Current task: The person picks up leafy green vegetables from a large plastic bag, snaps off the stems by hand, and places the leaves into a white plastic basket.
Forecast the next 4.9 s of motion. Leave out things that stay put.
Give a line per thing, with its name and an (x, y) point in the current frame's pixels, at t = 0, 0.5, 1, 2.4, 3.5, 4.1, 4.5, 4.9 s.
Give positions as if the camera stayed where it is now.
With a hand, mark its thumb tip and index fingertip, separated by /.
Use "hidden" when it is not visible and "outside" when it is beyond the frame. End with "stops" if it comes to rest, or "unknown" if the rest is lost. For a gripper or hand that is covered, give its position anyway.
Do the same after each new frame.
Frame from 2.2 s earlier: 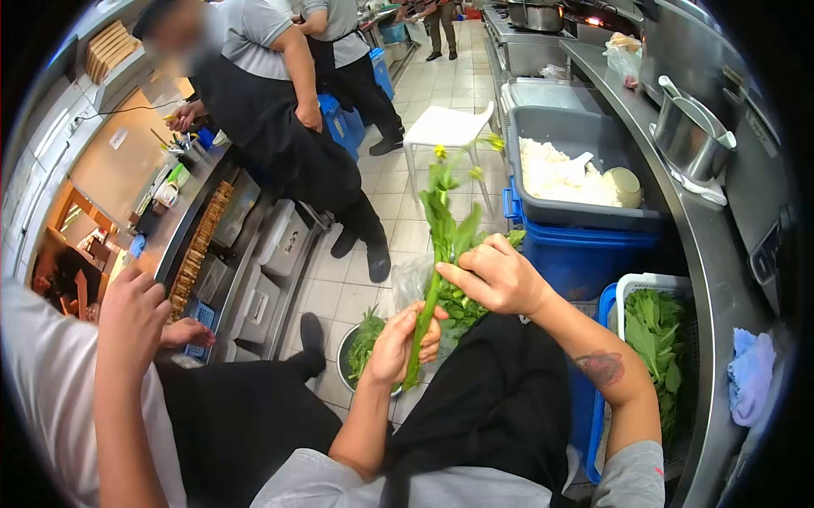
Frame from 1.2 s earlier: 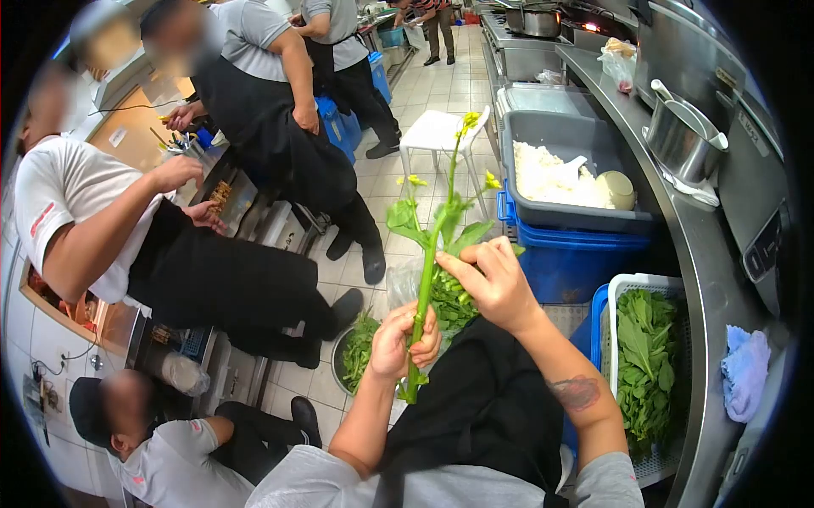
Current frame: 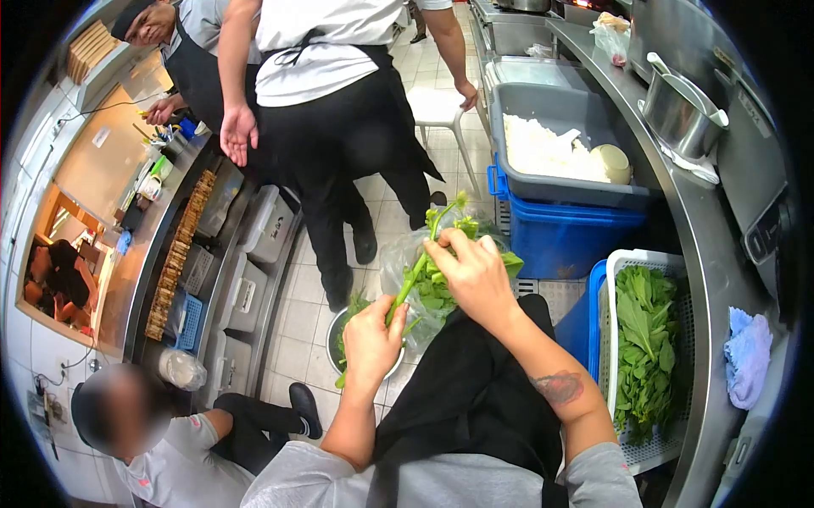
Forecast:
flowering green vegetable stalk: (408, 282) (438, 268) (346, 275) (399, 270) (429, 295) (369, 323) hidden hidden
handful of green leaves with yellow flowers: (504, 263) (502, 258) (529, 251) (459, 327) (607, 317) (654, 406) (672, 396) hidden
left hand: (405, 306)/(395, 308) (428, 303)/(426, 304) (363, 287)/(363, 294) (418, 287)/(416, 284) (428, 308)/(427, 299) (369, 337)/(358, 323) (401, 338)/(394, 326) (408, 328)/(400, 314)
right hand: (448, 263)/(435, 243) (493, 230)/(491, 234) (520, 221)/(520, 229) (438, 296)/(433, 303) (594, 282)/(592, 280) (661, 368)/(659, 371) (713, 409)/(708, 403) (636, 319)/(654, 301)

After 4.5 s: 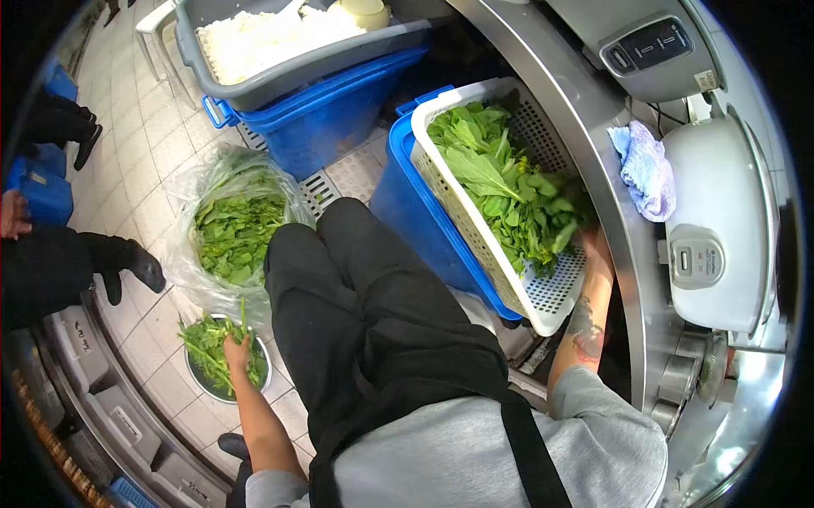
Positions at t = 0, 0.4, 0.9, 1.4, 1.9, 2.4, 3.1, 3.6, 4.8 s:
bunch of leafy green stalks: hidden hidden hidden hidden hidden hidden hidden (165, 256) (103, 327)
left hand: (248, 336)/(232, 331) (243, 323)/(225, 316) (256, 250)/(254, 245) (283, 227)/(283, 229) (219, 239)/(218, 235) (211, 274)/(196, 273) (255, 215)/(255, 211) (139, 308)/(137, 305) (172, 425)/(163, 412)
right hand: (613, 214)/(600, 208) (510, 195)/(523, 162) (268, 140)/(268, 130) (267, 160)/(265, 168) (265, 163)/(263, 174) (265, 177)/(265, 185) (264, 161)/(262, 169) (260, 185)/(262, 194) (174, 325)/(171, 298)

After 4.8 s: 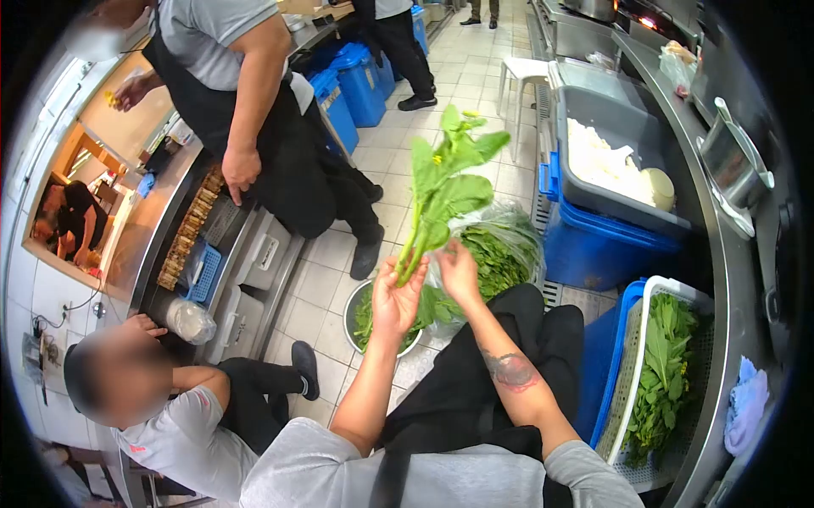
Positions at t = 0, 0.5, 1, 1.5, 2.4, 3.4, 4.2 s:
bunch of leafy green stalks: (439, 197) (457, 219) (452, 207) (453, 196) (496, 228) (502, 211) (503, 221)
handful of green leaves with yellow flowers: hidden hidden (494, 253) (472, 306) (514, 274) (545, 257) (564, 248)
left hand: (395, 273)/(400, 262) (452, 276)/(459, 274) (458, 271)/(461, 270) (455, 266)/(454, 268) (479, 289)/(485, 288) (474, 285)/(470, 276) (468, 291)/(468, 284)
right hand: (440, 250)/(451, 240) (475, 259)/(472, 256) (501, 271)/(512, 252) (480, 289)/(476, 284) (513, 263)/(517, 246) (535, 241)/(534, 228) (561, 219)/(559, 221)

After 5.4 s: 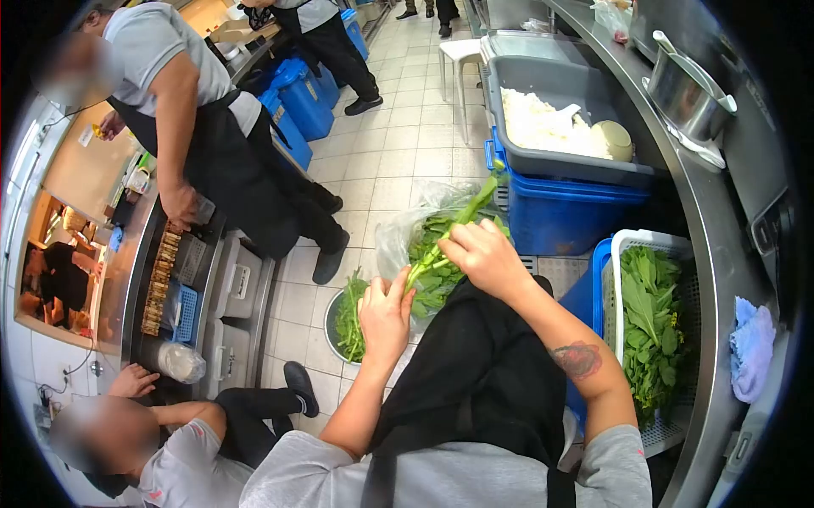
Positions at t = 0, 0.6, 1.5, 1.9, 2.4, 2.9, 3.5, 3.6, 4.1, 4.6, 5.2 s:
bunch of leafy green stalks: (452, 232) (469, 238) (385, 263) (438, 217) (464, 208) (549, 150) (551, 149) (538, 147) (499, 154) (409, 187) (427, 199)
handful of green leaves with yellow flowers: (496, 231) (553, 191) (540, 187) (482, 257) (529, 265) (567, 244) (598, 239) (599, 239) (607, 253) (540, 270) (610, 304)
left hand: (410, 291)/(405, 270) (411, 302)/(417, 291) (393, 290)/(391, 282) (464, 247)/(460, 237) (489, 236)/(491, 234) (566, 188)/(564, 182) (570, 173)/(571, 173) (560, 170)/(561, 168) (522, 175)/(522, 170) (439, 207)/(438, 202) (460, 230)/(460, 222)
right hand: (455, 255)/(448, 245) (536, 169)/(529, 175) (539, 157)/(536, 154) (485, 247)/(484, 233) (515, 226)/(510, 240) (566, 199)/(556, 204) (589, 214)/(585, 221) (591, 212)/(586, 219) (607, 207)/(600, 220) (555, 201)/(545, 211) (641, 260)/(635, 252)

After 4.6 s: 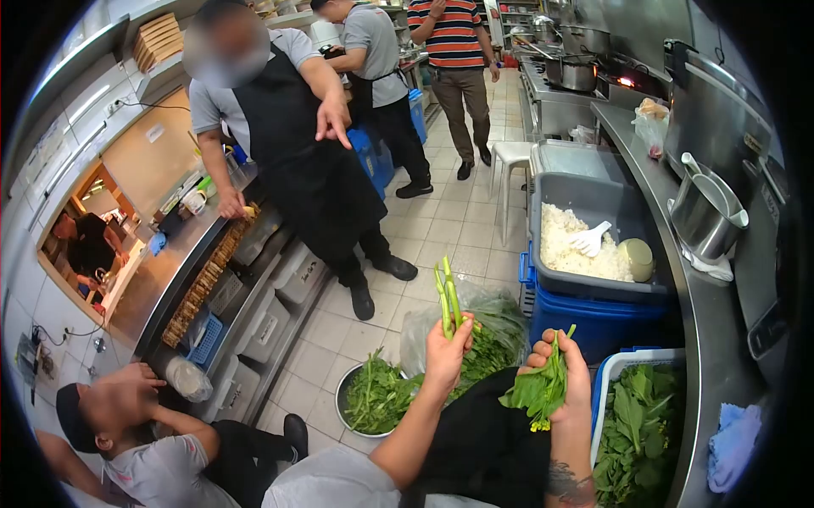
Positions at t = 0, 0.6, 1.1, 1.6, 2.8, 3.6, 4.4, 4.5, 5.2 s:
bunch of leafy green stalks: (449, 300) (463, 317) (484, 321) (500, 323) (470, 320) (377, 359) hidden hidden hidden
handful of green leaves with yellow flowers: (541, 385) (595, 415) (611, 435) (615, 482) (628, 440) hidden hidden hidden hidden
left hand: (470, 321)/(470, 316) (483, 346)/(485, 339) (501, 350)/(502, 343) (508, 346)/(507, 341) (483, 343)/(482, 338) (388, 371)/(387, 370) (419, 384)/(420, 380) (415, 382)/(416, 378) (422, 349)/(421, 348)
right hand: (564, 332)/(554, 340) (628, 381)/(623, 375) (639, 407)/(635, 407) (646, 467)/(640, 463) (613, 467)/(618, 459) (608, 423)/(619, 410) (536, 353)/(536, 351) (533, 352)/(533, 351) (504, 348)/(505, 344)

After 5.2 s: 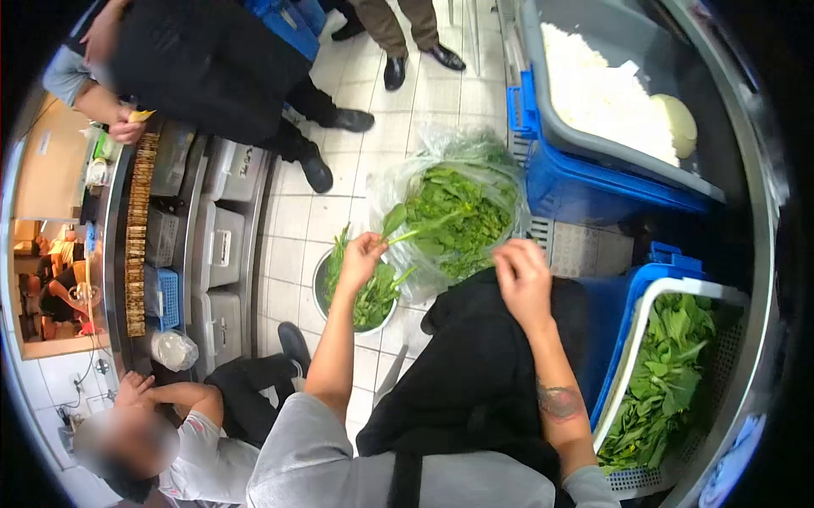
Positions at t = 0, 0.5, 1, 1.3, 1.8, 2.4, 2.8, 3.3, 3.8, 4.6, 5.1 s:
thin leafy green stalk: (413, 229) (463, 305) (479, 337) (481, 341) (496, 311) (488, 311) (487, 338) (529, 377) (338, 268) hidden hidden
few small green leaves: hidden hidden hidden hidden (617, 343) (552, 319) (572, 346) (592, 376) (570, 351) hidden hidden
left hand: (385, 245)/(384, 244) (411, 304)/(406, 292) (424, 338)/(427, 323) (421, 333)/(423, 319) (453, 341)/(450, 322) (470, 330)/(476, 326) (480, 323)/(481, 314) (505, 369)/(507, 364) (342, 280)/(333, 273) (460, 269)/(459, 260) (492, 236)/(491, 233)
right hand: (502, 260)/(504, 254) (524, 322)/(524, 316) (556, 360)/(553, 343) (547, 387)/(542, 372) (646, 295)/(623, 294) (539, 309)/(524, 307) (501, 369)/(509, 357) (580, 367)/(576, 361) (593, 311)/(580, 308) (663, 331)/(691, 312) (539, 224)/(536, 222)

